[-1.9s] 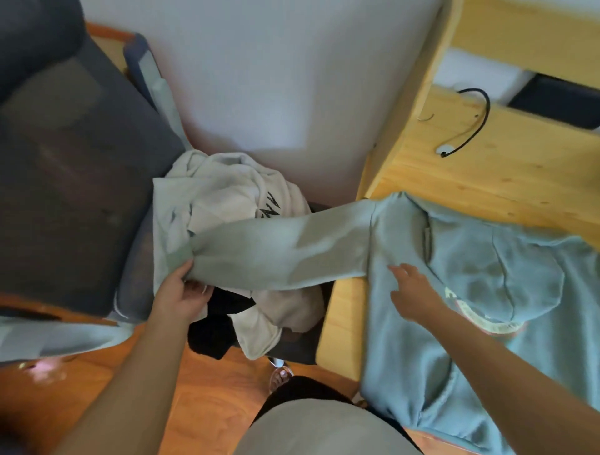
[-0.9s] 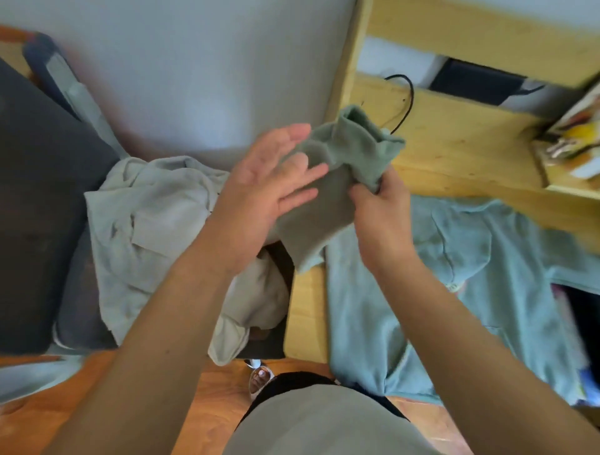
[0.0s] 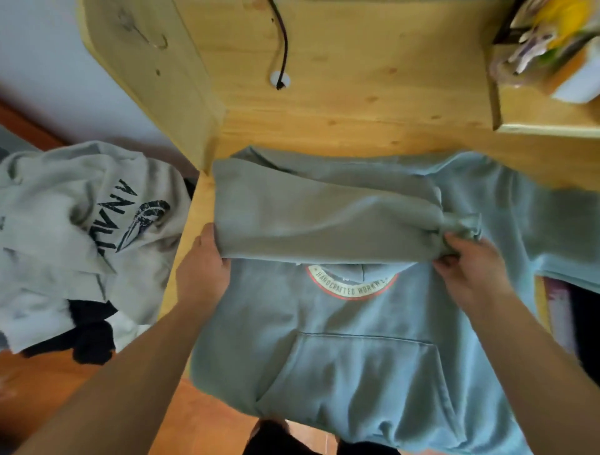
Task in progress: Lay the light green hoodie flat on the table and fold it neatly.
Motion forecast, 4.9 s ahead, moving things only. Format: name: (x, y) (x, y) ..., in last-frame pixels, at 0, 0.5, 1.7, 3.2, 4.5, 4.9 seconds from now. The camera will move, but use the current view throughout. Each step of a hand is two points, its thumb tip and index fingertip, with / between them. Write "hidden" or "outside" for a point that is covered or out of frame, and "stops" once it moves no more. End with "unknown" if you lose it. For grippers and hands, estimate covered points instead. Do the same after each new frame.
light green hoodie: (361, 291) (351, 293) (343, 296) (347, 293) (331, 289) (333, 287)
left hand: (225, 254)/(212, 225) (210, 242)/(212, 251) (206, 245)/(216, 248) (203, 259)/(194, 255) (250, 341)/(255, 302) (366, 316)/(372, 278)
right hand: (443, 235)/(447, 220) (445, 235)/(455, 229) (450, 302)/(471, 298) (375, 303)/(391, 303) (447, 345)/(472, 319) (471, 305)/(488, 273)

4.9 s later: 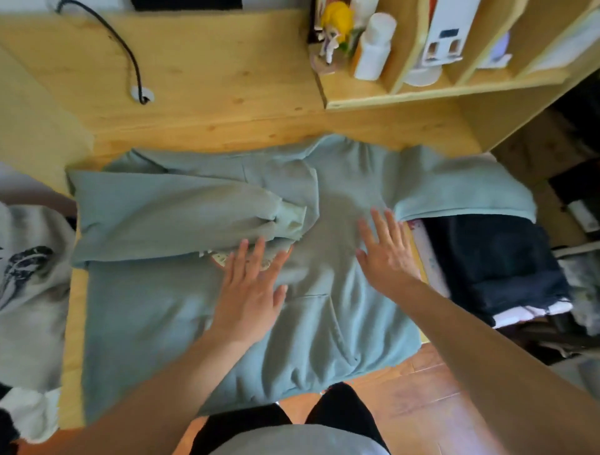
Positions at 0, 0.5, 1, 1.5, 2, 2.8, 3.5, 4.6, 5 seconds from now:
light green hoodie: (244, 272) (267, 264) (265, 267) (250, 262) (278, 267) (265, 269) (263, 270) (253, 281) (255, 281)
left hand: (279, 287)/(277, 254) (282, 273)/(279, 245) (152, 226)/(135, 205) (324, 240)/(310, 216) (359, 243)/(347, 219) (349, 209)/(350, 204) (148, 222)/(123, 212) (265, 229)/(256, 201) (269, 241)/(266, 208)
right hand: (359, 251)/(364, 222) (308, 211)/(311, 193) (276, 226)/(276, 203) (492, 237)/(491, 229) (542, 204)/(536, 202) (459, 250)/(448, 212) (354, 252)/(353, 218) (346, 190)/(341, 167) (338, 193)/(338, 170)

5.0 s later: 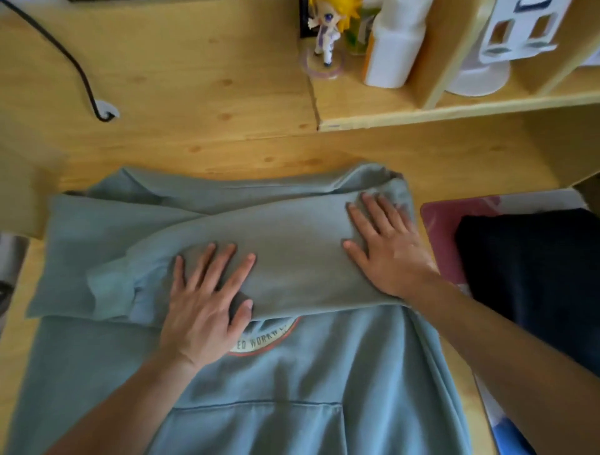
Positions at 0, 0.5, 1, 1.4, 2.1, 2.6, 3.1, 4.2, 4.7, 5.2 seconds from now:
light green hoodie: (244, 333) (261, 317) (272, 315) (266, 323) (269, 336) (313, 352) (320, 345) (322, 355) (316, 360) (252, 399)
left hand: (247, 303)/(247, 257) (219, 291)/(215, 252) (68, 290)/(46, 278) outside/(42, 435) (91, 251)/(92, 257) (261, 206)/(247, 179) (250, 245)/(250, 211) outside outside outside
right hand: (346, 241)/(349, 208) (256, 249)/(260, 213) (249, 247)/(251, 208) (106, 433)/(144, 367) outside outside outside outside outside (342, 437)/(334, 414)

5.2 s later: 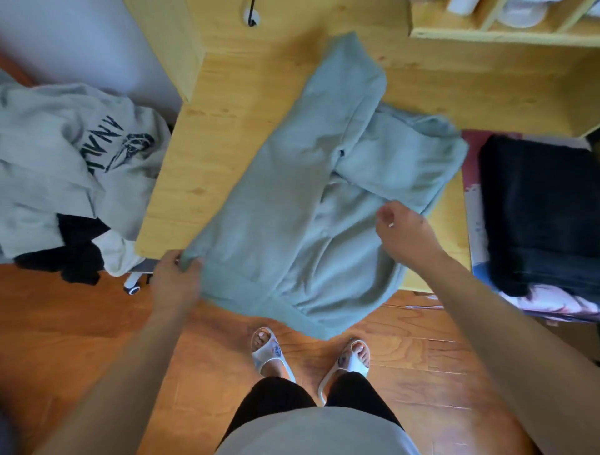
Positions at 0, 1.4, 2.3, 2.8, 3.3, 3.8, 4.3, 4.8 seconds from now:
light green hoodie: (328, 202) (323, 179) (312, 162) (308, 168) (308, 170) (314, 171) (310, 171) (300, 172)
left hand: (196, 259)/(191, 255) (267, 141)/(263, 120) (258, 203)/(266, 175) (204, 227)/(225, 208) (200, 225)/(206, 229) (214, 151)/(216, 154) (336, 187)/(341, 163) (334, 188)/(332, 158)
right hand: (382, 221)/(377, 216) (386, 124)/(401, 105) (328, 186)/(338, 156) (361, 241)/(360, 217) (398, 235)/(374, 228) (400, 177)/(391, 177) (409, 175)/(399, 170) (412, 163)/(429, 152)

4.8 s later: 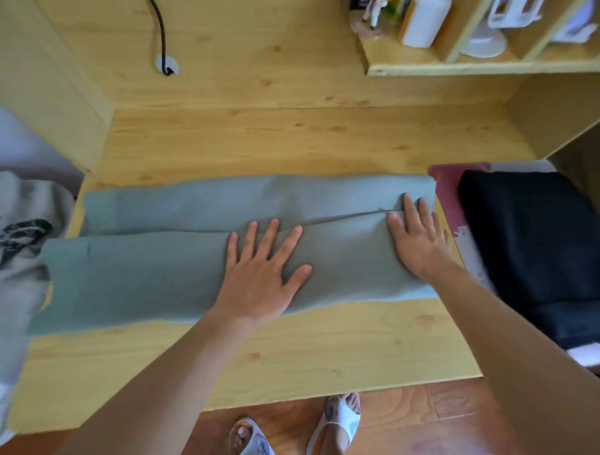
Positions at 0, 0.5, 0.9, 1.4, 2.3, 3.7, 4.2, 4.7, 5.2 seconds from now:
light green hoodie: (258, 246) (275, 242) (287, 244) (265, 237) (178, 265) (293, 244) (281, 244) (277, 239) (293, 253)
left hand: (307, 266)/(296, 225) (344, 256)/(341, 223) (179, 263)/(177, 235) (96, 252)/(59, 242) outside (379, 256)/(348, 235) (247, 297)/(221, 255) (251, 296)/(226, 252) (257, 296)/(237, 244)
right hand: (393, 216)/(407, 197) (360, 212)/(361, 184) (307, 230)/(318, 203) (305, 233)/(321, 210) (219, 265)/(241, 227) (407, 214)/(395, 222) (329, 213)/(350, 220) (303, 182)/(319, 175) (360, 224)/(370, 240)

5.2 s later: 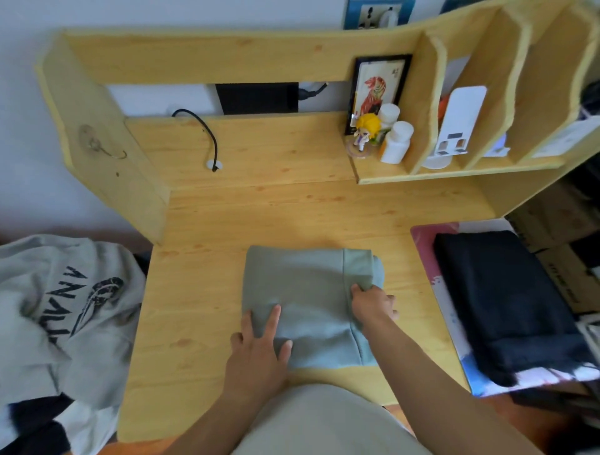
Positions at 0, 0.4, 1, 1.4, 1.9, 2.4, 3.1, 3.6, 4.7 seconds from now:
light green hoodie: (311, 306) (316, 308) (323, 308) (328, 305) (319, 300) (300, 290) (323, 311) (392, 328) (524, 290)
left hand: (289, 339)/(274, 302) (271, 367)/(243, 313) (260, 355)/(245, 310) (260, 355)/(251, 307) (245, 337)/(241, 292) (324, 322)/(313, 292) (294, 317)/(258, 301) (372, 338)/(361, 321) (490, 264)/(458, 268)
right hand: (358, 283)/(366, 292) (362, 289)/(371, 297) (379, 287)/(385, 305) (388, 286)/(390, 300) (377, 309)/(376, 315) (357, 290)/(358, 275) (347, 314)/(386, 308) (428, 324)/(437, 321) (556, 276)/(551, 272)

